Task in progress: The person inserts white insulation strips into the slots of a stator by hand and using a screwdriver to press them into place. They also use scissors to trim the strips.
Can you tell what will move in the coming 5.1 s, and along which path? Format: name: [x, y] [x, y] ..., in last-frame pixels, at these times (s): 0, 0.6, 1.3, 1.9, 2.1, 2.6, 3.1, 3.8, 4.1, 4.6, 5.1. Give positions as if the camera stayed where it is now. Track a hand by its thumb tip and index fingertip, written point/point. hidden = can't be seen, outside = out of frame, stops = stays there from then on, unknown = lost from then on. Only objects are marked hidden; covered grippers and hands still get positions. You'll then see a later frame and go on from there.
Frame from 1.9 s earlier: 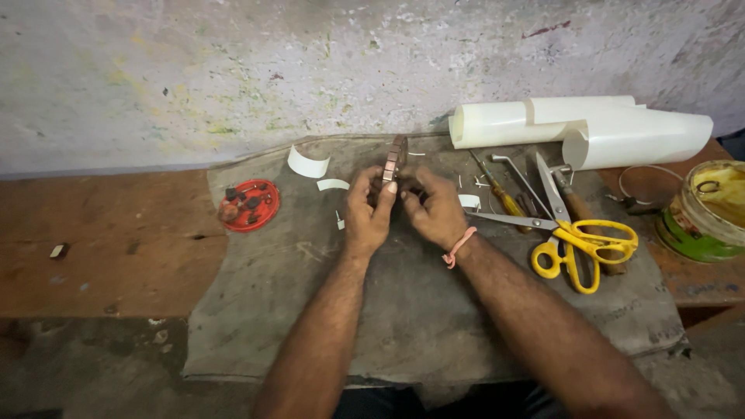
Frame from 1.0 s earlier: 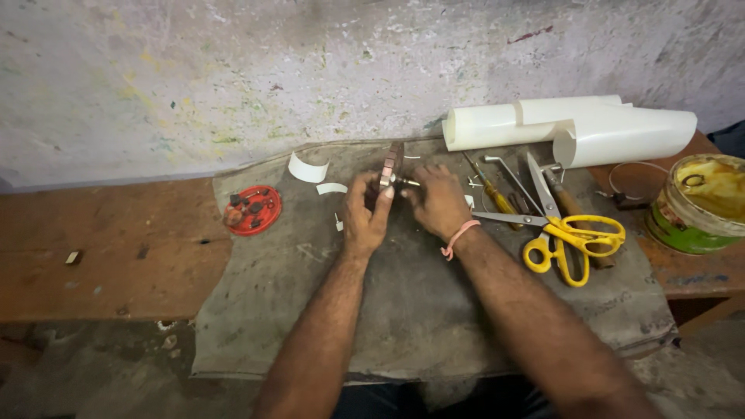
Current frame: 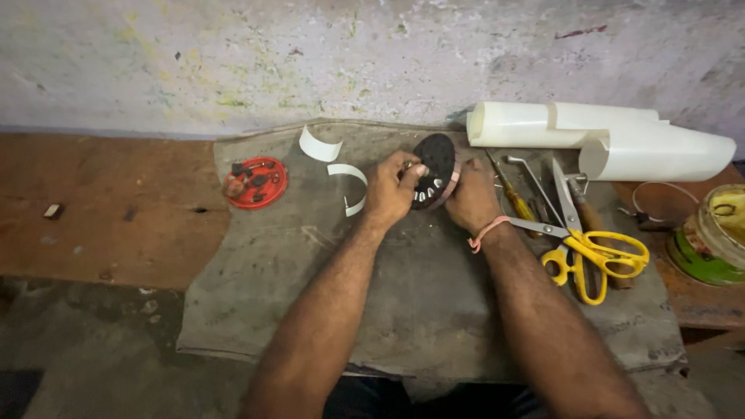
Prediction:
black round stator with metal shaft: [433, 171] [430, 170] [444, 181] [466, 220] stops
long white insulation strip: [356, 173] [356, 173] [356, 173] [363, 181] [367, 184] [406, 193] [417, 211] [443, 210] [456, 211] [509, 205] [501, 187]
large yellow-handled shears: [573, 228] [573, 228] [573, 228] [573, 228] [573, 228] [573, 228] [573, 228] [573, 228] [586, 247] [606, 235] [633, 229]
smaller yellow-handled scissors: [567, 234] [567, 234] [567, 234] [567, 234] [580, 241] [587, 241] [592, 241] [620, 241] [626, 247] stops
left hand: [421, 168]/[417, 163] [418, 166]/[412, 153] [358, 203]/[348, 194] [352, 192]/[340, 180] [369, 206]/[359, 197] [397, 207]/[395, 192] [406, 215]/[410, 199] [427, 211]/[426, 202] [441, 208]/[442, 199] [478, 202]/[481, 184] [480, 178]/[484, 165]
right hand: [442, 183]/[444, 173] [436, 181]/[443, 171] [445, 175]/[452, 162] [542, 215]/[552, 203] [577, 259]/[585, 247] [609, 262]/[598, 230] [605, 257]/[611, 233] [614, 240]/[622, 226] [569, 265]/[587, 256] [596, 242]/[607, 224] [600, 256]/[614, 205]

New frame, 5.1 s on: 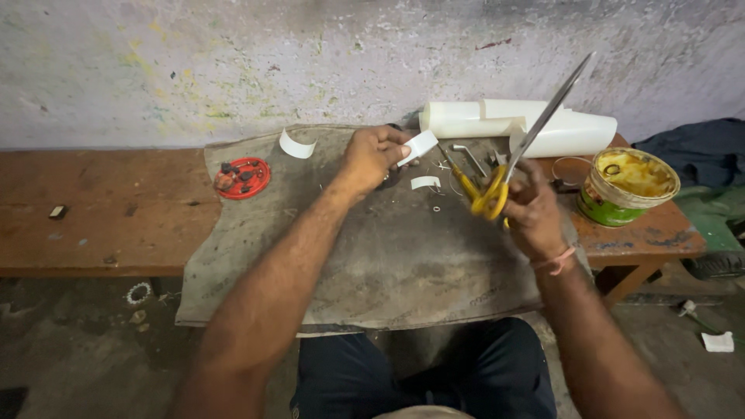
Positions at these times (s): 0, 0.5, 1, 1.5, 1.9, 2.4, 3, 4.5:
long white insulation strip: [418, 147] [423, 90] [433, 107] [437, 106] [441, 105] [443, 107] [443, 107] [451, 105]
large yellow-handled shears: [508, 169] [454, 205] [449, 193] [449, 189] [450, 189] [451, 188] [451, 188] [451, 195]
left hand: [408, 149]/[412, 141] [412, 88]/[410, 85] [421, 105]/[421, 107] [424, 104]/[424, 106] [427, 102]/[426, 104] [426, 105]/[427, 105] [426, 105]/[427, 105] [421, 102]/[418, 104]
right hand: [496, 197]/[504, 162] [458, 241]/[451, 197] [452, 234]/[447, 190] [450, 233]/[448, 190] [450, 233]/[448, 190] [451, 231]/[448, 190] [451, 231]/[448, 189] [457, 234]/[449, 196]

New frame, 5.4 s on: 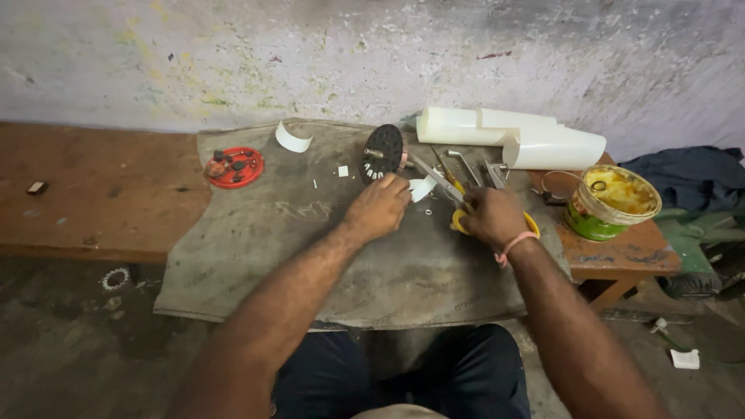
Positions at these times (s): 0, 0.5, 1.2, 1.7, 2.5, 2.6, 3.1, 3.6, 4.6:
small white insulation piece: [404, 190] [395, 222] [394, 223] [393, 226] [392, 229] [393, 229] [392, 230] [391, 229] [396, 223]
large yellow-handled shears: [461, 200] [466, 184] stops
left hand: [406, 205]/[407, 196] [393, 216]/[396, 212] [384, 213]/[387, 206] [386, 217]/[386, 207] [384, 222]/[385, 223] [385, 222]/[387, 222] [383, 227]/[384, 226] stops
right hand: [460, 218]/[467, 205] [472, 198]/[473, 193] [415, 228]/[410, 225] [398, 226]/[392, 218] [402, 227]/[402, 224] [401, 226]/[403, 225] [401, 230]/[400, 228] [405, 232]/[402, 229] [486, 179]/[501, 171]

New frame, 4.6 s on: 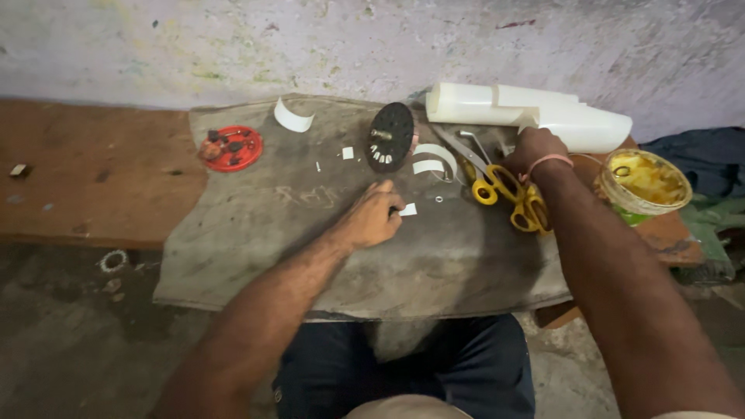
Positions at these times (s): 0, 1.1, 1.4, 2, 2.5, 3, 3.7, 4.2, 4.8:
smaller yellow-handled scissors: [527, 189] [483, 213] [482, 213] [480, 219] [477, 213] [473, 219] [473, 219] [480, 222] [481, 223]
left hand: [396, 217]/[400, 210] [408, 218]/[403, 212] [409, 221]/[404, 214] [412, 222]/[406, 213] [414, 227]/[405, 210] [391, 213]/[412, 178] [391, 213]/[405, 183] [397, 206]/[408, 187] [404, 199]/[403, 185]
right hand: [506, 160]/[522, 151] [425, 206]/[429, 200] [423, 207]/[425, 202] [428, 206]/[430, 199] [428, 210]/[423, 200] [431, 217]/[416, 202] [432, 222]/[414, 209] [436, 231]/[421, 217] [438, 219]/[436, 212]

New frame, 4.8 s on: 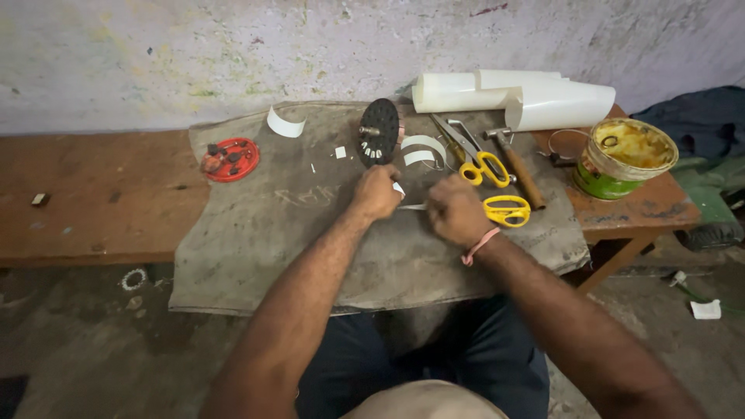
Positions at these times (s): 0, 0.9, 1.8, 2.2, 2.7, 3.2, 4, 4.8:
small white insulation piece: [398, 190] [391, 148] [408, 91] [409, 86] [411, 85] [412, 85] [411, 85] [403, 179]
large yellow-handled shears: [475, 155] [465, 155] [438, 180] [435, 181] [437, 179] [439, 179] [440, 179] [505, 153]
left hand: [399, 190]/[398, 176] [398, 156]/[404, 128] [412, 99]/[407, 87] [410, 95]/[406, 83] [413, 95]/[408, 82] [414, 94]/[408, 81] [414, 94]/[410, 80] [401, 177]/[397, 175]
right hand: [431, 204]/[428, 198] [473, 175]/[476, 155] [446, 215]/[434, 175] [441, 217]/[433, 176] [442, 217]/[434, 176] [445, 216]/[436, 176] [442, 215]/[435, 176] [508, 169]/[510, 163]

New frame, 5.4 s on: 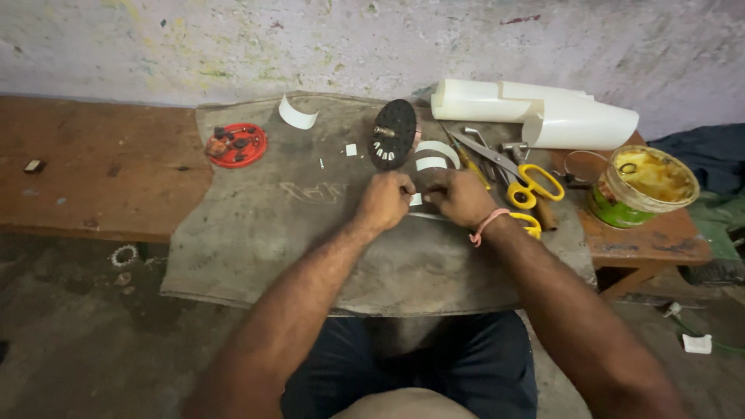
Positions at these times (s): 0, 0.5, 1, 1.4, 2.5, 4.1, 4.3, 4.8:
smaller yellow-handled scissors: [480, 221] [480, 221] [480, 221] [480, 221] [480, 221] [480, 221] [480, 221] [518, 211]
left hand: [409, 194]/[411, 187] [402, 196]/[404, 179] [401, 197]/[402, 196] [402, 199]/[403, 200] [398, 211]/[406, 203] [396, 205]/[407, 198] [404, 206]/[409, 200] [413, 200]/[407, 198]
right hand: [430, 198]/[420, 183] [419, 199]/[411, 195] [417, 200]/[414, 196] [419, 201]/[418, 200] [427, 208]/[416, 203] [389, 390]/[373, 370] [431, 226]/[424, 206] [460, 196]/[458, 189]

